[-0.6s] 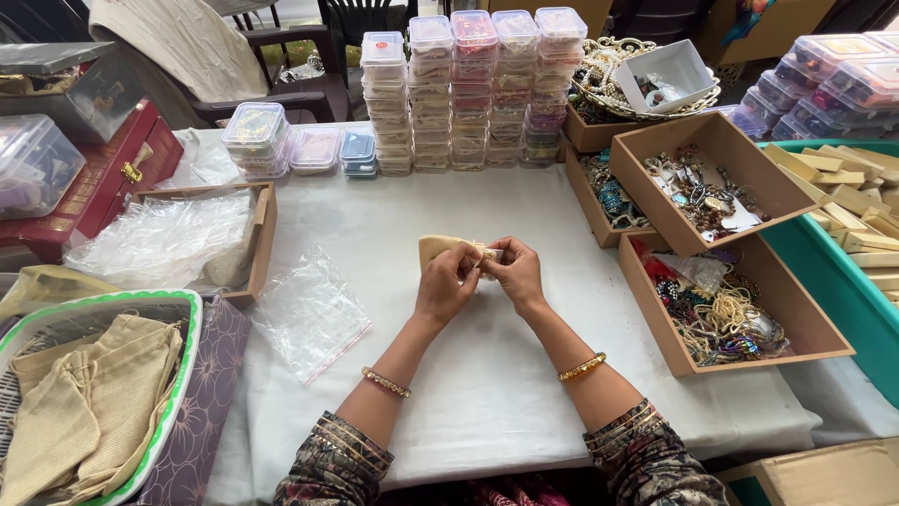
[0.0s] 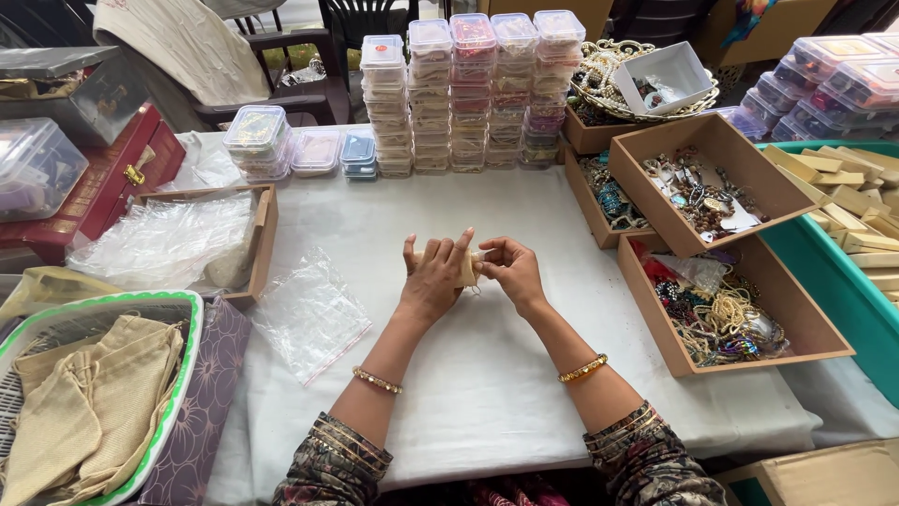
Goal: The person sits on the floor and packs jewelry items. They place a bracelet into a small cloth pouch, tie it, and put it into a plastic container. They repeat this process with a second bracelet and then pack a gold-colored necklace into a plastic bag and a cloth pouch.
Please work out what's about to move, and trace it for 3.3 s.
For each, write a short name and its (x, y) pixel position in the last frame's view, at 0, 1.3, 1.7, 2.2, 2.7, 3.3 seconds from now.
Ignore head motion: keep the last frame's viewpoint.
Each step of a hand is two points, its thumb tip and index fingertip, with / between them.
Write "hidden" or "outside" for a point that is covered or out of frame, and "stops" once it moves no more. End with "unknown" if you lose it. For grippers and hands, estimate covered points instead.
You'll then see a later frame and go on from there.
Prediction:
left hand: (461, 278)/(469, 229) (458, 254)/(451, 247) (462, 251)/(457, 251) (460, 255)/(448, 249) (451, 243)/(438, 231) (458, 250)/(455, 249)

